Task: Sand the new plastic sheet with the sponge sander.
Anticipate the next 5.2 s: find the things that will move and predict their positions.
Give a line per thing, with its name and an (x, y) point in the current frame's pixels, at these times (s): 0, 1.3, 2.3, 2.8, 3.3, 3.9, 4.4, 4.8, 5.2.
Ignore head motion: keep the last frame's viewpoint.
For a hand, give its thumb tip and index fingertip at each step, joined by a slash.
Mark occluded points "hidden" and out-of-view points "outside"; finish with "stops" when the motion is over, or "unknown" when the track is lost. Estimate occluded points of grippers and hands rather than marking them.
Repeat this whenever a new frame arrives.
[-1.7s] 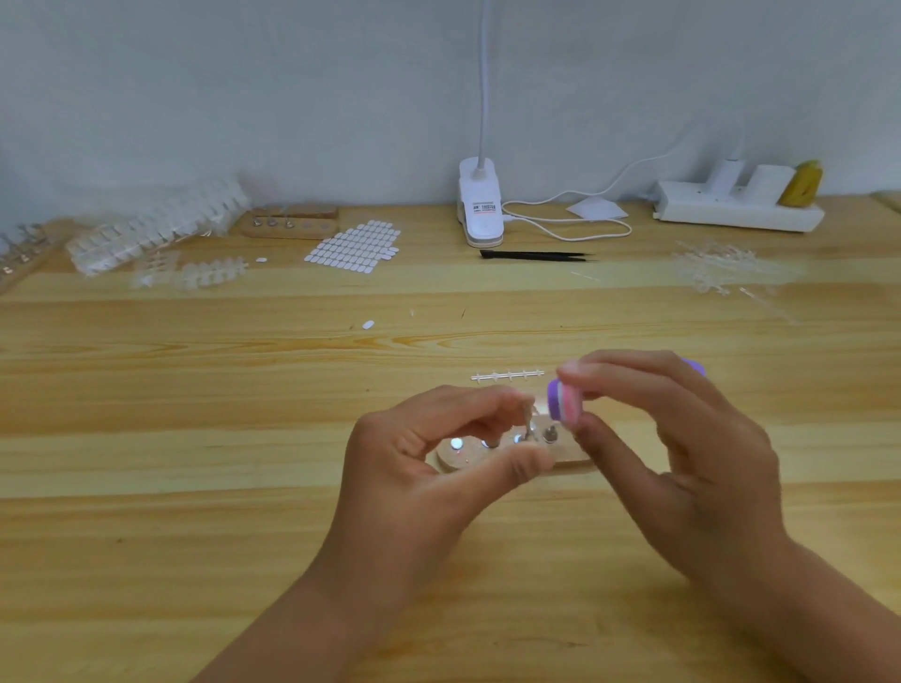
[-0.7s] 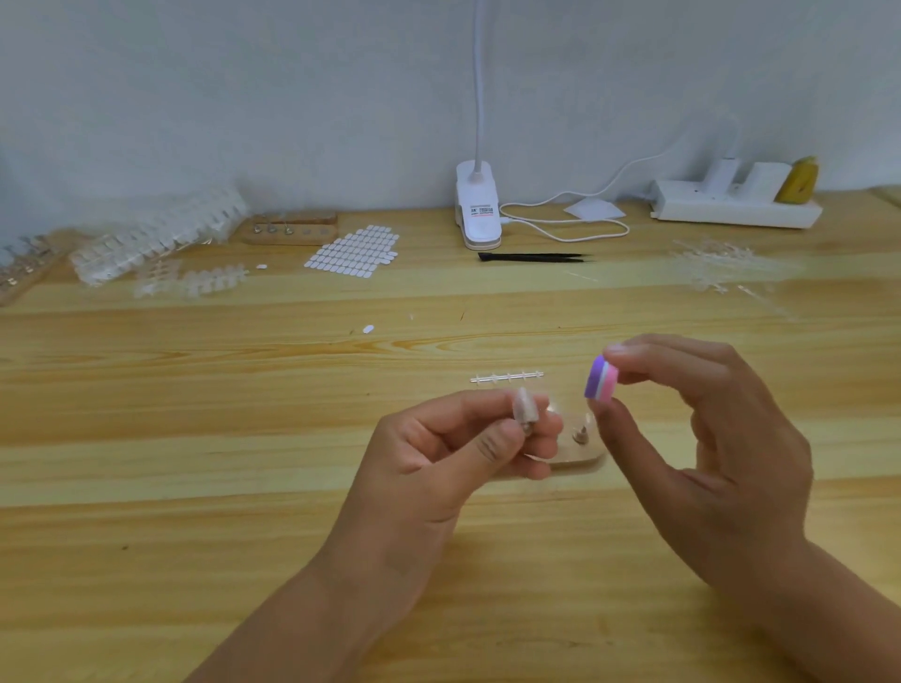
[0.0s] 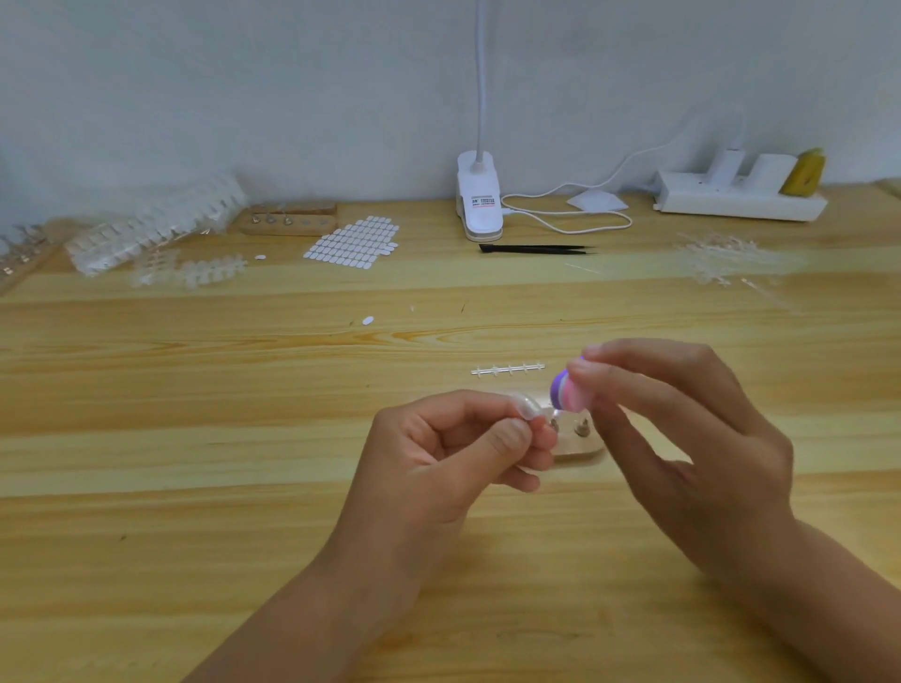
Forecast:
pink and purple sponge sander: (569, 390) (580, 392) (555, 445) (593, 378) (574, 387) (591, 392) (606, 430) (630, 419) (588, 383)
clear nail tip on metal stand: (529, 410) (539, 415) (531, 422) (447, 408) (459, 436) stops
clear nail tip on metal stand: hidden hidden hidden (493, 428) (493, 428) (501, 418) (541, 427) (547, 429) (538, 433)
left hand: (525, 435)/(540, 429) (532, 422)/(549, 445) (529, 422)/(560, 463) (456, 403)/(464, 410) (485, 434)/(498, 397) (506, 409)/(503, 408) (546, 444)/(565, 407) (571, 462)/(557, 382) (564, 463)/(539, 406)
right hand: (597, 386)/(578, 361) (598, 385)/(586, 367) (575, 425)/(567, 414) (611, 380)/(597, 360) (590, 391)/(577, 374) (600, 408)/(592, 380) (556, 419)/(551, 398) (558, 411)/(561, 408) (589, 395)/(549, 371)

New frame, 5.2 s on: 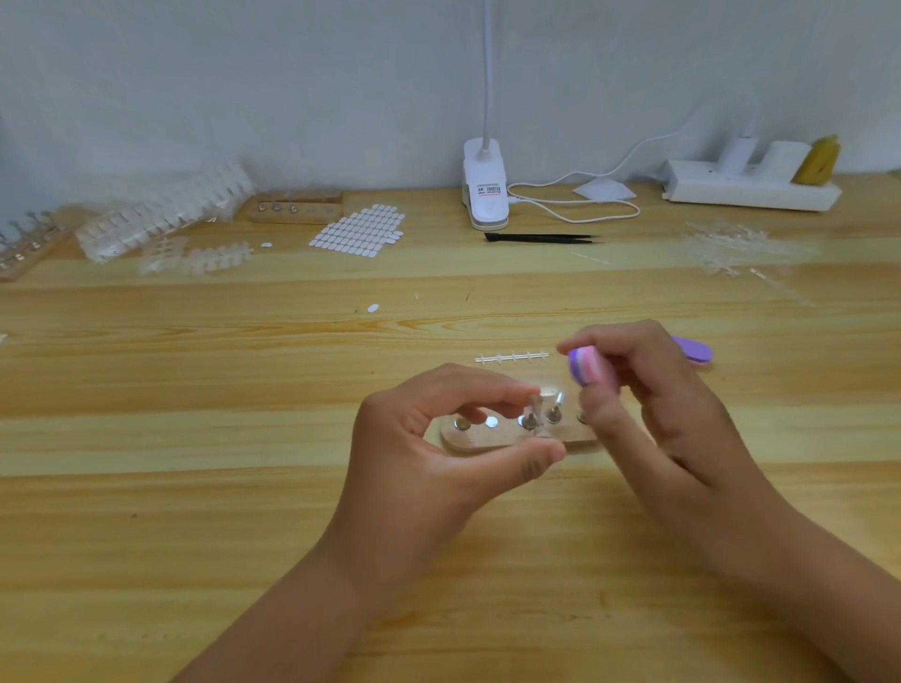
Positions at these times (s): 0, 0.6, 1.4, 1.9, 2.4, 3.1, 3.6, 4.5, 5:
pink and purple sponge sander: (591, 369) (538, 410) (525, 419) (555, 395) (558, 399) (528, 432) (532, 418) (547, 414) (572, 378)
clear nail tip on metal stand: (541, 417) (536, 434) (535, 425) (534, 420) (535, 426) (532, 435) (530, 441) (532, 439) (536, 411)
left hand: (565, 447)/(542, 390) (557, 455)/(546, 407) (546, 447)/(541, 396) (548, 446)/(544, 399) (551, 452)/(548, 408) (550, 444)/(549, 409) (532, 438)/(536, 401) (532, 443)/(532, 411) (563, 450)/(544, 396)
right hand: (592, 381)/(553, 356) (558, 402)/(545, 370) (556, 404)/(532, 375) (575, 390)/(559, 361) (578, 399)/(562, 379) (562, 411)/(537, 391) (576, 405)/(540, 378) (575, 397)/(547, 386) (581, 385)/(578, 361)

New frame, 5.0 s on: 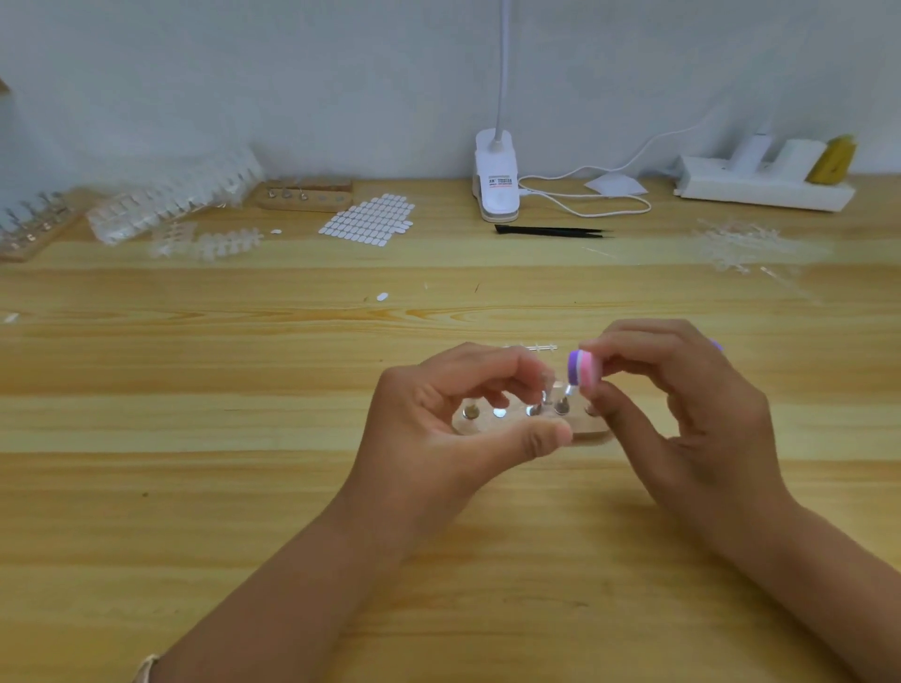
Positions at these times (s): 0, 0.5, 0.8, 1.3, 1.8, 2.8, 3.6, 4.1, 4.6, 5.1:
pink and purple sponge sander: (583, 369) (593, 369) (589, 378) (586, 382) (587, 384) (567, 398) (561, 407) (573, 399) (582, 382) (574, 393)
left hand: (575, 439)/(556, 385) (573, 448)/(559, 402) (563, 431)/(558, 389) (554, 424)/(565, 383) (542, 408)/(565, 397) (539, 410)/(549, 405) (544, 408)/(560, 414) (535, 397)/(557, 434) (538, 395)/(547, 442) (538, 397)/(548, 445)
right hand: (591, 377)/(591, 352) (595, 384)/(602, 357) (591, 387)/(595, 354) (594, 385)/(597, 359) (593, 386)/(595, 361) (592, 387)/(565, 374) (585, 392)/(561, 376) (595, 383)/(568, 371) (608, 376)/(595, 351) (599, 384)/(584, 368)

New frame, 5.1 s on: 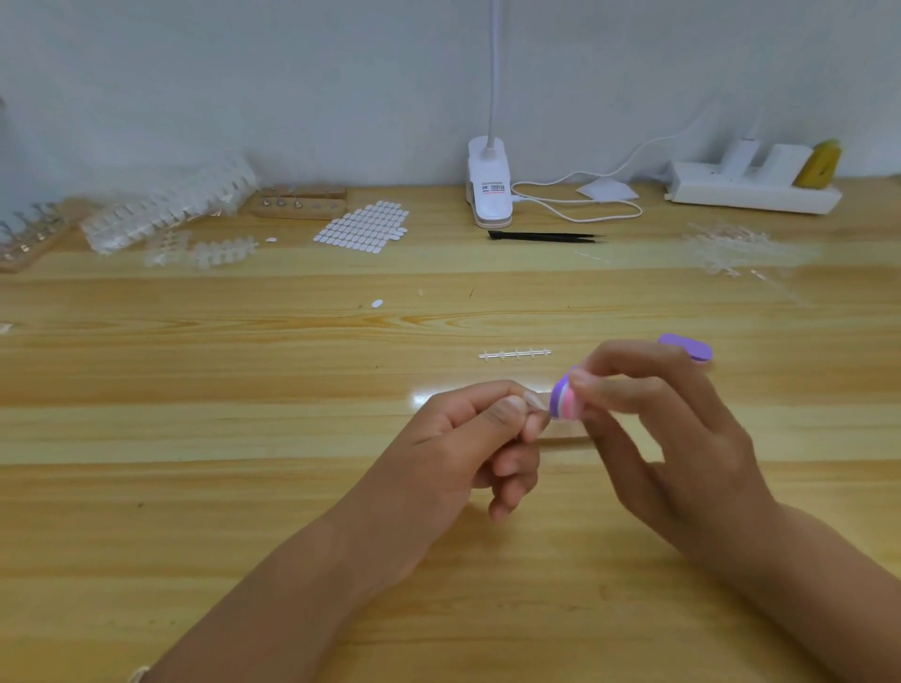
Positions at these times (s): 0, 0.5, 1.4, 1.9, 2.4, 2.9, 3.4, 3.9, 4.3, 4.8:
pink and purple sponge sander: (567, 397) (559, 411) (563, 384) (551, 397) (538, 417) (533, 423) (577, 378) (568, 384) (561, 395) (576, 372)
left hand: (532, 402)/(541, 449) (528, 398)/(543, 446) (531, 411)/(538, 426) (529, 406)/(545, 404) (531, 415)/(541, 398) (531, 404)/(538, 384) (541, 403)/(541, 399) (546, 405)/(539, 398) (520, 392)/(545, 412) (509, 393)/(534, 426)
right hand: (592, 389)/(576, 373) (591, 398)/(567, 380) (594, 380)/(570, 348) (591, 387)/(564, 358) (579, 401)/(552, 372) (570, 408)/(547, 376) (597, 378)/(584, 355) (592, 383)/(571, 364) (587, 386)/(568, 364) (597, 376)/(581, 349)

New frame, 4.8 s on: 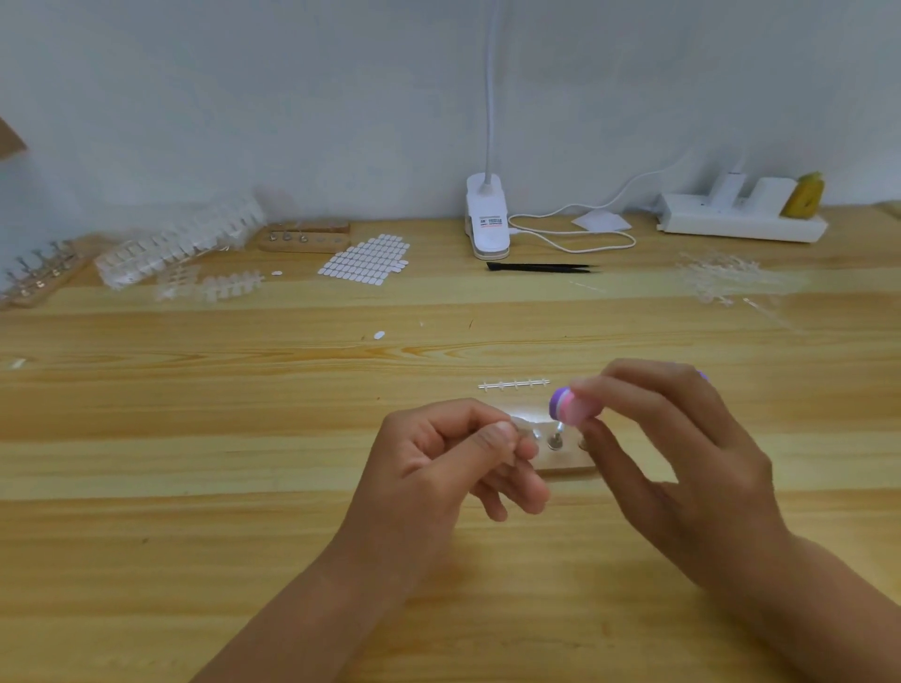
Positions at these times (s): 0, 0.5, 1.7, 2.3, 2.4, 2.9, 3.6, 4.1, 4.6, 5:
pink and purple sponge sander: (572, 406) (591, 389) (591, 389) (562, 438) (562, 433) (566, 411) (566, 418) (568, 407) (568, 415) (567, 422)
clear nail tip on metal stand: (522, 427) (513, 409) (494, 448) stops
clear nail tip on metal stand: hidden (532, 444) (544, 431) (537, 431) (539, 429) (551, 441) (546, 442) (541, 439) (543, 439) (550, 446)
left hand: (506, 428)/(532, 460) (509, 402)/(531, 442) (535, 435)/(543, 434) (556, 447)/(551, 401) (558, 444)/(548, 412) (570, 470)/(567, 402) (559, 472)/(559, 417) (557, 467)/(552, 413) (556, 465)/(560, 408) (562, 456)/(568, 400)
right hand: (593, 409)/(576, 384) (607, 394)/(592, 372) (602, 403)/(594, 379) (576, 437)/(571, 399) (577, 435)/(572, 398) (563, 425)/(569, 396) (577, 425)/(571, 397) (584, 411)/(570, 386) stops

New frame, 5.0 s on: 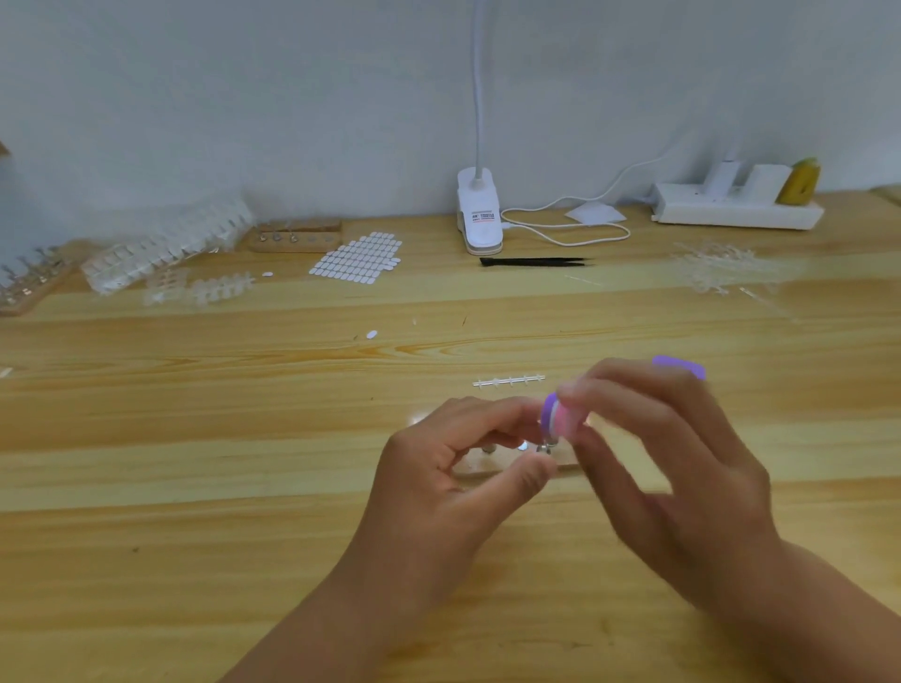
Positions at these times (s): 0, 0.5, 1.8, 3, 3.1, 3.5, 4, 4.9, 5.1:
pink and purple sponge sander: (560, 418) (544, 416) (543, 427) (551, 422) (580, 390) (609, 439) (618, 436) (560, 419) (543, 440)
clear nail tip on metal stand: (543, 444) (532, 445) hidden (522, 426) (526, 420) (524, 429) (553, 444) (522, 421) (523, 421)
left hand: (555, 453)/(561, 396) (542, 464)/(543, 427) (527, 441)/(527, 414) (510, 428)/(536, 420) (505, 428)/(533, 419) (512, 437)/(514, 424) (554, 458)/(542, 432) (533, 445)/(537, 441) (548, 449)/(550, 447)
right hand: (583, 407)/(565, 378) (571, 411)/(545, 383) (581, 412)/(550, 395) (576, 412)/(548, 393) (595, 393)/(586, 362) (607, 449)/(595, 424) (560, 421)/(545, 420) (578, 410)/(555, 384) (570, 422)/(540, 407)

